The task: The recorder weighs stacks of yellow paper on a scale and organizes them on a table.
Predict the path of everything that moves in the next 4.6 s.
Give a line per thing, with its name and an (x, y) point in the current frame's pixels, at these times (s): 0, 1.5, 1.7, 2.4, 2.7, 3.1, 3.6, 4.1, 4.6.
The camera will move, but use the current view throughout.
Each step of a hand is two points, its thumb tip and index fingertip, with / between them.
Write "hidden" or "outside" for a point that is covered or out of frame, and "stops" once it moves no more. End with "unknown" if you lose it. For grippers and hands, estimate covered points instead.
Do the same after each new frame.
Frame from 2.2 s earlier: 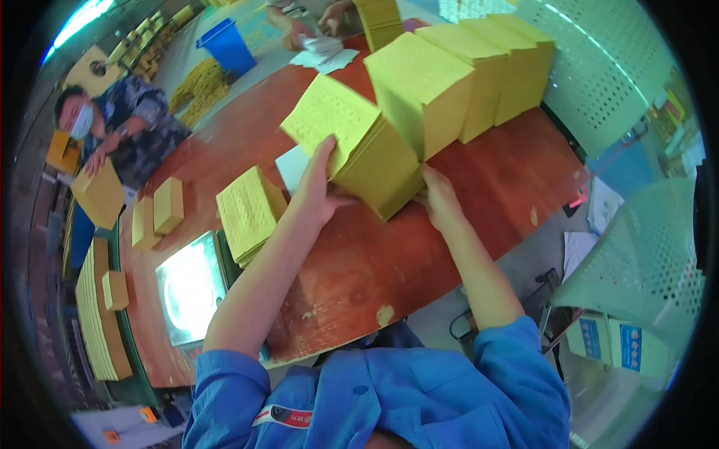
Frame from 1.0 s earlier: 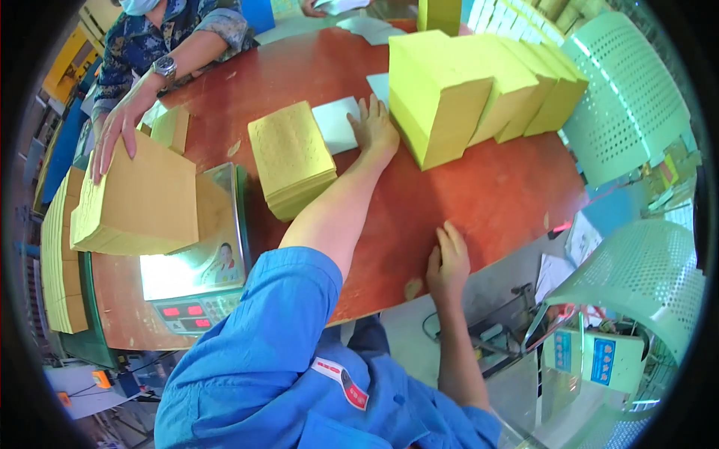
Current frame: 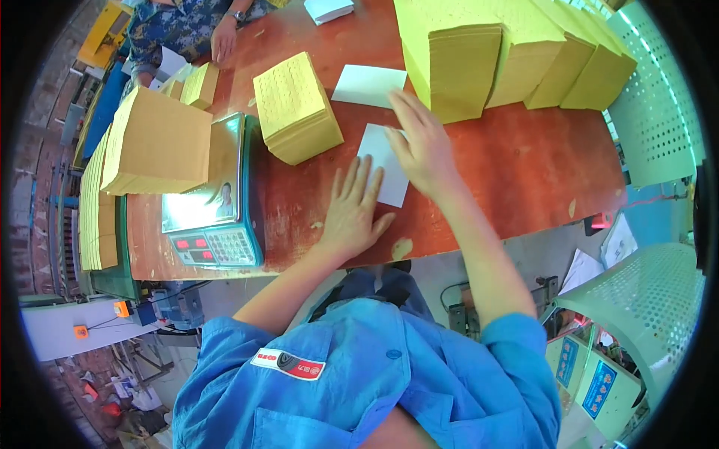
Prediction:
white paper sheets: (384, 164) (266, 293) (280, 289) (293, 263) (314, 216) (299, 218) (234, 276) (242, 307) (356, 244)
left hand: (393, 217)/(384, 172) (243, 259)/(258, 255) (252, 279)/(268, 272) (288, 260)/(284, 237) (225, 280)/(226, 268) (193, 282)/(198, 278) (203, 295)/(208, 281) (221, 310)/(221, 304) (241, 301)/(243, 292)
right hand: (392, 132)/(395, 100) (307, 311)/(310, 308) (324, 278)/(326, 284) (346, 249)/(340, 247) (364, 219)/(365, 217) (355, 226)/(360, 221) (281, 298)/(285, 282) (262, 309)/(256, 301) (383, 262)/(388, 248)

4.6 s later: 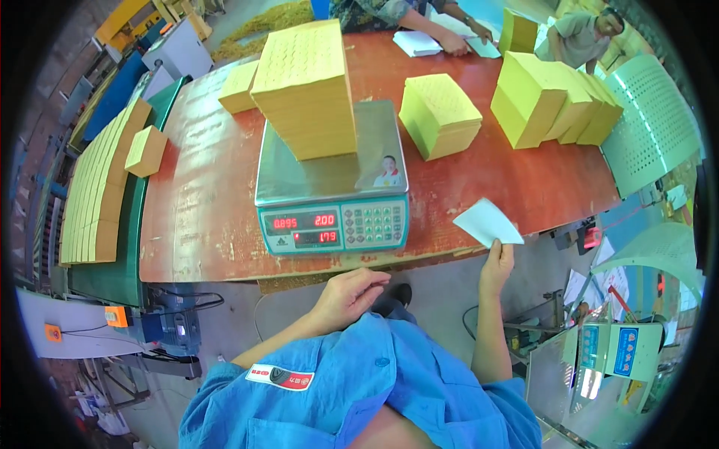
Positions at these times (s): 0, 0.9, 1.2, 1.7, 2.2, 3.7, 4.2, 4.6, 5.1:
white paper sheets: (488, 223) (486, 185) (490, 186) (492, 185) (499, 193) (344, 141) (333, 149) stops
left hand: (377, 290)/(386, 276) (310, 204)/(303, 169) (236, 240)/(230, 221) (216, 259)/(207, 245) stops
right hand: (499, 241)/(499, 231) (494, 208)/(497, 200) (497, 207)/(497, 197) (498, 205)/(497, 196) (504, 212)/(503, 202) (362, 143)/(370, 125) (491, 201)/(499, 188) stops

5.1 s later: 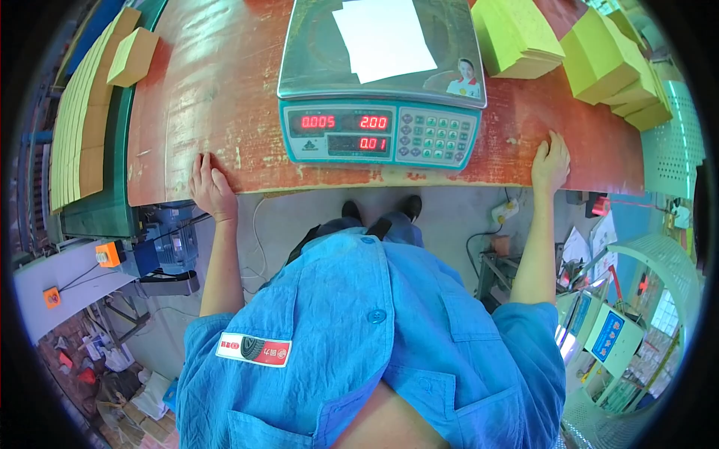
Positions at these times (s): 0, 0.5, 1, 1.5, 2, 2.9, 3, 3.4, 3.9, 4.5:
white paper sheets: (384, 39) (384, 39) (384, 39) (384, 39) (384, 39) (384, 39) (384, 39) (384, 39) (389, 51) (503, 103)
left hand: (214, 170)/(207, 153) (215, 168)/(207, 152) (217, 170)/(207, 156) (217, 161)/(212, 148) (223, 162)/(215, 152) (241, 160)/(218, 153) (243, 166)/(219, 159) (188, 106)/(184, 98) (396, 47)/(372, 6) (504, 125)/(507, 59)
right hand: (545, 143)/(552, 132) (546, 143)/(553, 133) (545, 147)/(552, 137) (548, 145)/(555, 137) (540, 147)/(545, 139) (538, 146)/(543, 136) (540, 151)/(546, 142) (546, 144)/(550, 132) (542, 156)/(548, 144) (519, 133)/(516, 120)

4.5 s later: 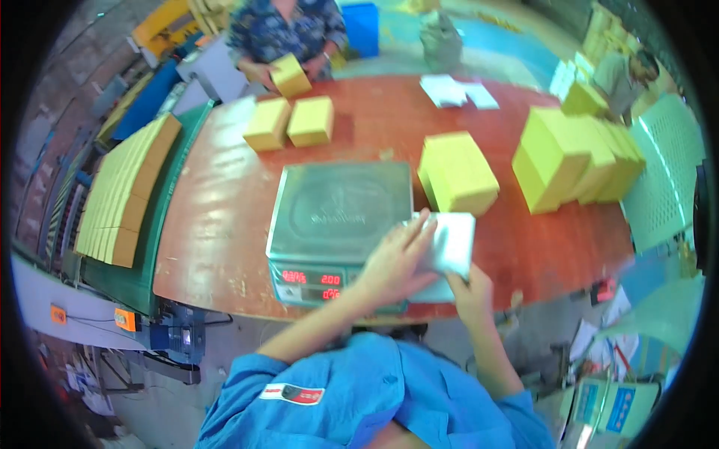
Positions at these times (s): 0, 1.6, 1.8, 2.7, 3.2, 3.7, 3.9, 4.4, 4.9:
white paper sheets: (445, 249) (480, 264) (475, 266) (483, 284) (462, 284) (466, 262) stops
left hand: (433, 273)/(429, 219) (461, 273)/(460, 265) (454, 277)/(451, 271) (446, 297)/(444, 301) (436, 305)/(435, 307) (436, 302)/(425, 292) (362, 338)/(358, 332) (165, 343)/(148, 340) (138, 334)/(129, 326)
right hand: (452, 276)/(451, 264) (500, 269)/(498, 265) (497, 272)/(495, 268) (493, 311)/(492, 320) (477, 306)/(479, 294) (508, 273)/(506, 262) (515, 264)/(509, 259) (317, 338)/(309, 338) (240, 309)/(237, 307)

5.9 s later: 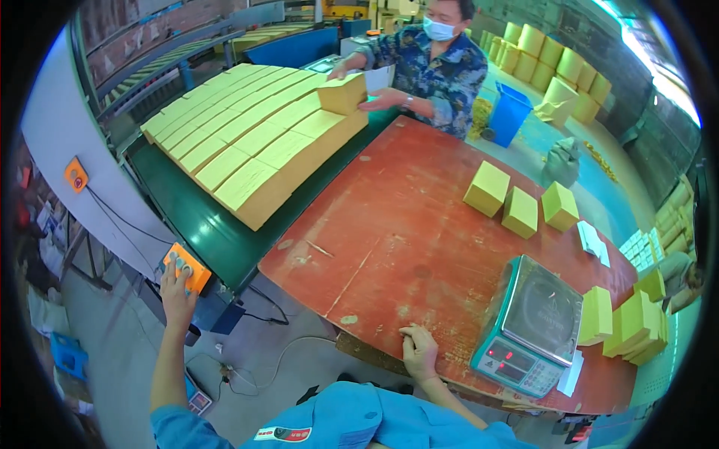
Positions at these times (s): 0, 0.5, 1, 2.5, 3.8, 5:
yellow paper stack: (252, 193) (252, 193) (252, 193) (252, 193) (387, 326) (548, 300)
yellow paper stack: (290, 157) (290, 157) (290, 157) (290, 157) (290, 157) (415, 243)
left hand: (191, 293)/(186, 274) (189, 292)/(184, 273) (188, 293)/(185, 272) (179, 282)/(178, 266) (364, 325)/(385, 307) (401, 267)/(421, 238)
right hand: (408, 336)/(404, 333) (407, 337)/(403, 334) (406, 337)/(401, 334) (396, 338)/(394, 335) (396, 385)/(413, 351) (485, 343)/(495, 308)

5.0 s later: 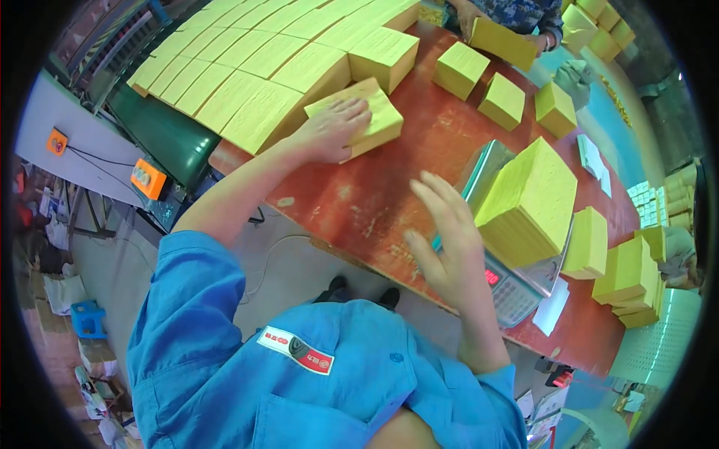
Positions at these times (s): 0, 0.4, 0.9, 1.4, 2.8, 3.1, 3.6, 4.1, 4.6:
yellow paper stack: (359, 119) (341, 189) (319, 225) (367, 210) (551, 210) stops
left hand: (343, 145)/(365, 112) (283, 228)/(283, 192) (285, 238)/(292, 214) (314, 210)/(345, 198) (317, 145)/(334, 152) (289, 189)/(306, 191) (341, 166)/(362, 168) (407, 74)/(431, 76) (452, 82)/(452, 82)
right hand: (415, 233)/(424, 185) (351, 174)/(361, 149) (329, 238)/(355, 211) (446, 260)/(434, 238) (558, 300)/(557, 288) (560, 304)/(558, 292) (563, 303)/(561, 291) (555, 345)/(557, 336) (519, 345)/(518, 338)

